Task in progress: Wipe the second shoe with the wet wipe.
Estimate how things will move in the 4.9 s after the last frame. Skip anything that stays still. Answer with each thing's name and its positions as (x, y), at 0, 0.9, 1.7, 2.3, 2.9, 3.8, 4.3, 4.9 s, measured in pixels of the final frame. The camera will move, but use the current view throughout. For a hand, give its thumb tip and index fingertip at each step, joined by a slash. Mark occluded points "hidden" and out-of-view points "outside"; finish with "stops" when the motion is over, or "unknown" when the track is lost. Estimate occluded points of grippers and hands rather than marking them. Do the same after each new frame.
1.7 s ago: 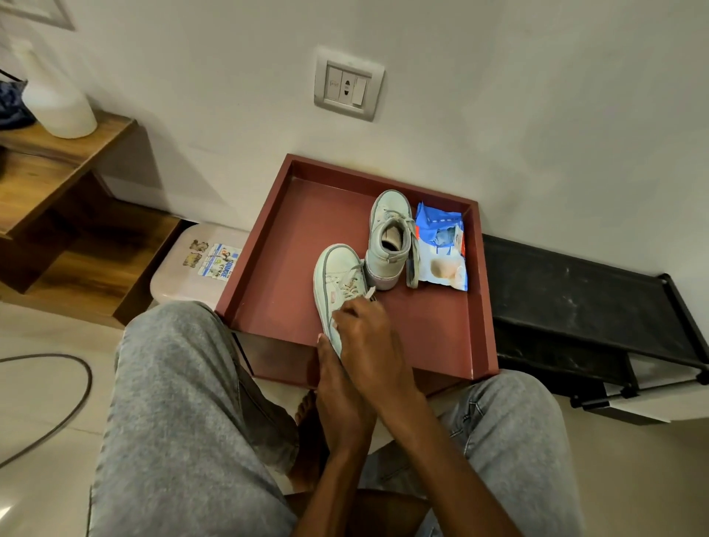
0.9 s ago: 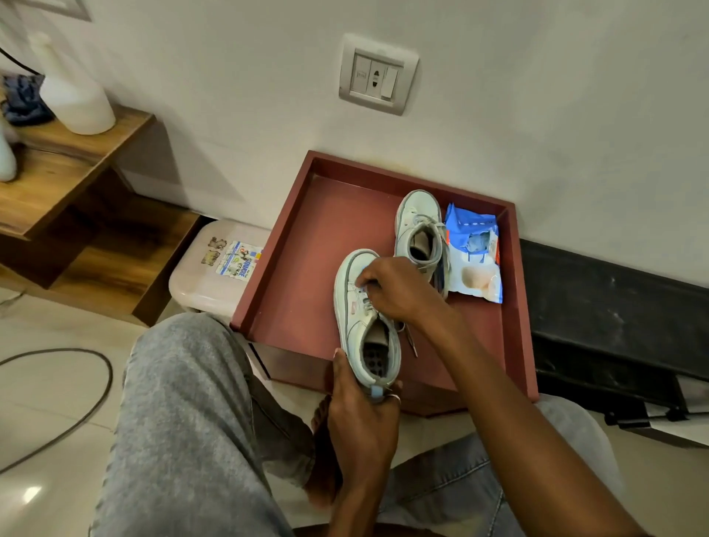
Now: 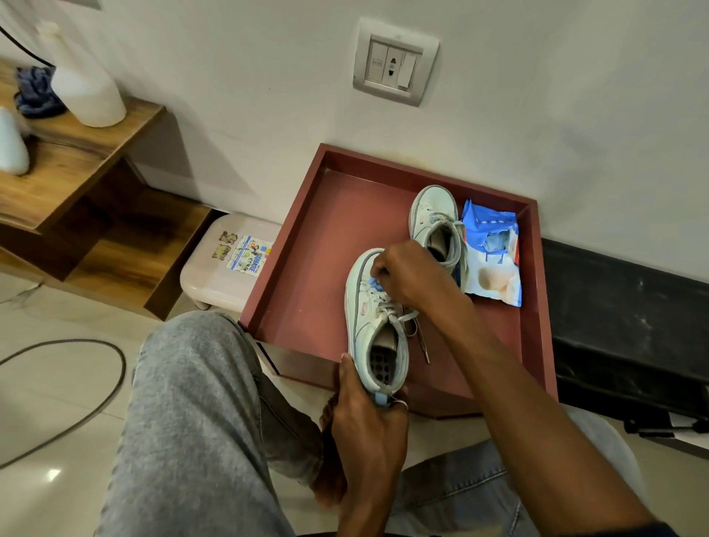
white sneaker: (377, 323) (359, 327) (358, 321) (361, 319) (361, 314) stops
small blue wet wipe: (377, 285) (338, 289) (374, 270) (331, 277) (384, 283) (381, 274) (379, 284) (326, 269)
left hand: (399, 397)/(347, 347) (390, 402)/(340, 355) (385, 392)/(345, 350) (377, 385)/(344, 345) (388, 384)/(345, 342) (381, 383)/(346, 344) (378, 383)/(344, 343) (387, 382)/(342, 345)
right hand: (384, 277)/(372, 276) (344, 282)/(327, 291) (384, 273)/(379, 272) (344, 271)/(331, 276) (399, 273)/(383, 267) (388, 282)/(378, 273) (387, 285)/(379, 276) (326, 273)/(318, 268)

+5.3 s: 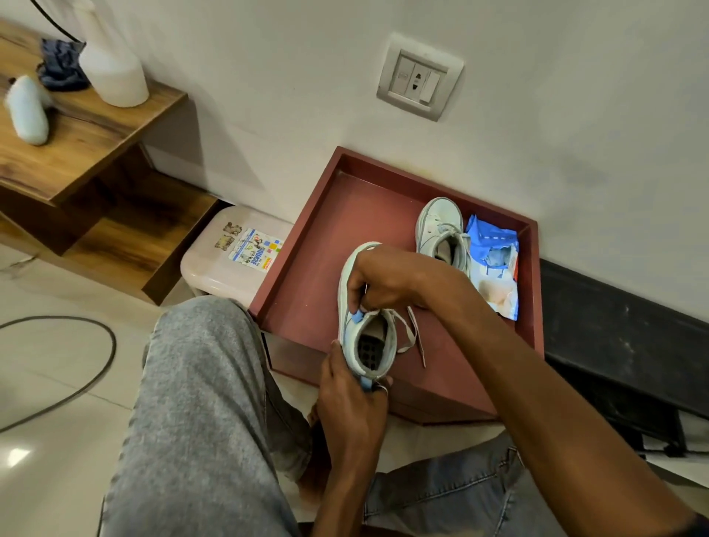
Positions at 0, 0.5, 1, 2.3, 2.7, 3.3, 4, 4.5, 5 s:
white sneaker: (366, 314) (366, 316) (369, 297) (368, 312) (366, 312) (367, 310) (374, 310) (368, 260) (368, 229)
small blue wet wipe: (358, 314) (356, 303) hidden (393, 342) (379, 374) (355, 361) (457, 358) (456, 352) (469, 333)
left hand: (387, 379)/(343, 339) (390, 379)/(347, 341) (373, 381)/(351, 356) (379, 385)/(345, 342) (372, 373)/(334, 339) (359, 369)/(347, 354) (421, 381)/(345, 314) (365, 300)/(353, 286) (395, 314)/(394, 283)
right hand: (366, 303)/(353, 308) (365, 296)/(349, 301) (349, 368)/(351, 363) (400, 346)/(393, 334) (383, 382)/(379, 373) (357, 382)/(357, 369) (463, 364)/(464, 350) (462, 356)/(462, 343) (474, 338)/(477, 327)

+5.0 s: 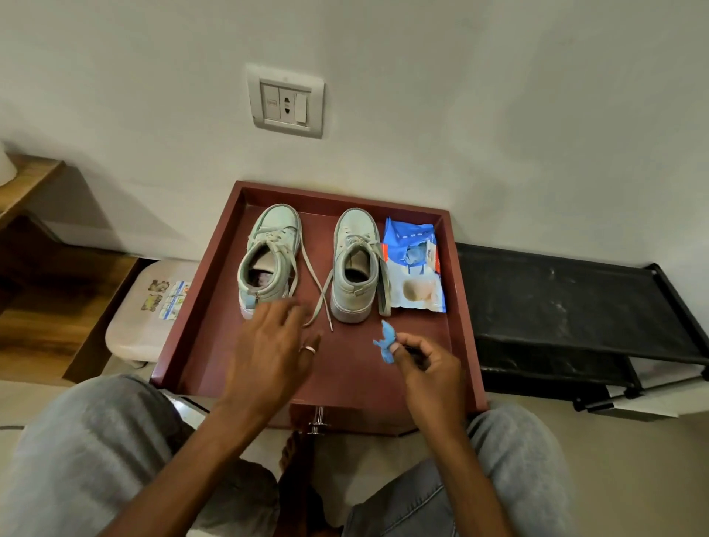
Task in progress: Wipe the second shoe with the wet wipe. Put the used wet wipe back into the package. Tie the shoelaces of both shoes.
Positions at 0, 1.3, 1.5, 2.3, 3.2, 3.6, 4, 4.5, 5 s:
white sneaker: (269, 259) (269, 259) (269, 259) (264, 257) (271, 318) (272, 317) (268, 318) (263, 316) (262, 320)
left hand: (312, 342)/(303, 310) (334, 346)/(329, 320) (335, 345)/(331, 319) (255, 262)/(245, 250) (249, 287)/(248, 306) (268, 285)/(272, 289) (233, 254)/(241, 247) (196, 222)/(200, 209) (224, 199)/(235, 193)
right hand: (393, 345)/(393, 334) (417, 274)/(417, 258) (413, 279)/(413, 257) (265, 257)/(280, 274) (298, 291)/(303, 313) (281, 286)/(278, 288) (303, 258)/(305, 250) (310, 225)/(300, 232) (311, 210)/(303, 208)

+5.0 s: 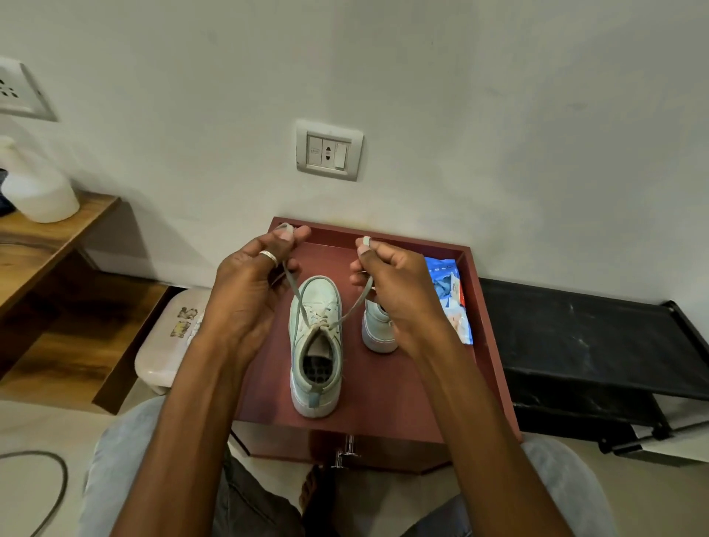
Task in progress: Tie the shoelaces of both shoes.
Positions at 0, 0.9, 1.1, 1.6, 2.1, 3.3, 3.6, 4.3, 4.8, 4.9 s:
left hand: (289, 237)/(296, 231) (320, 259)/(319, 235) (318, 264)/(319, 240) (308, 260)/(313, 247) (303, 252)/(310, 244) (210, 239)/(218, 253) (204, 254)/(214, 266) (265, 290)/(273, 265) (305, 325)/(305, 324) (307, 324)/(304, 322)
right hand: (362, 246)/(353, 245) (324, 236)/(315, 262) (323, 241)/(333, 242) (320, 277)/(308, 281) (348, 223)/(344, 249) (385, 288)/(378, 282) (410, 310)/(405, 308) (385, 313)/(374, 301) (343, 325)/(340, 329) (344, 318)/(346, 328)

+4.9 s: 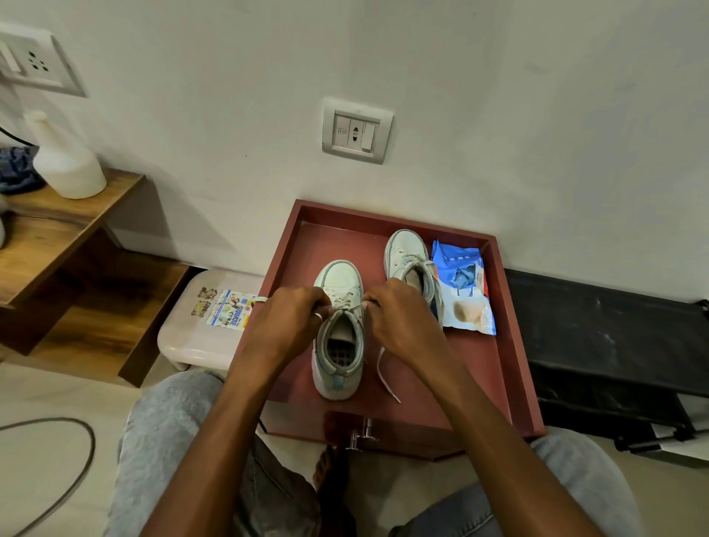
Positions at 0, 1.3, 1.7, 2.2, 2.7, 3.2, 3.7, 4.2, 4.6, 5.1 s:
left hand: (331, 307)/(327, 305) (334, 288)/(344, 290) (342, 281)/(342, 279) (339, 282)/(336, 265) (344, 294)/(348, 279) (346, 294)/(347, 283) (342, 289)/(344, 281) (339, 285)/(333, 286) (337, 285)/(337, 288) (332, 278)/(340, 289)
right hand: (368, 302)/(370, 312) (365, 291)/(355, 291) (352, 282)/(349, 277) (354, 285)/(357, 271) (354, 287)/(355, 279) (355, 279)/(351, 278) (344, 289)/(337, 292) (339, 304)/(348, 307) (342, 293)/(355, 281) (353, 280)/(362, 285)

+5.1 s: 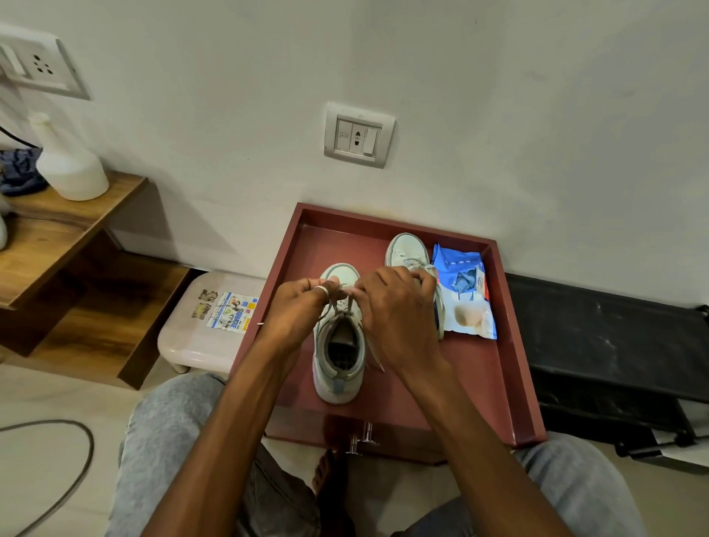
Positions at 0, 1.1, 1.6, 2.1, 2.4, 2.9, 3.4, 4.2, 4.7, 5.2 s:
white sneaker: (339, 332) (339, 332) (339, 332) (340, 332) (336, 330) (306, 307) (309, 300) (305, 307) stops
white sneaker: (409, 258) (409, 258) (409, 258) (409, 258) (409, 258) (409, 258) (409, 258) (447, 281) (458, 352) (452, 348)
left hand: (334, 282)/(342, 293) (285, 310)/(288, 325) (288, 305)/(292, 320) (341, 321)/(320, 289) (325, 338)/(323, 319) (291, 310)/(288, 298) (315, 293)/(308, 268) (405, 331)/(414, 304) (402, 375)/(410, 357) (408, 353)/(406, 311)
right hand: (355, 284)/(364, 289) (394, 319)/(399, 325) (389, 324)/(396, 331) (370, 326)/(382, 318) (343, 343)/(344, 326) (307, 315)/(315, 305) (360, 295)/(370, 294) (422, 309)/(415, 305) (420, 376)/(410, 360) (418, 330)/(418, 330)

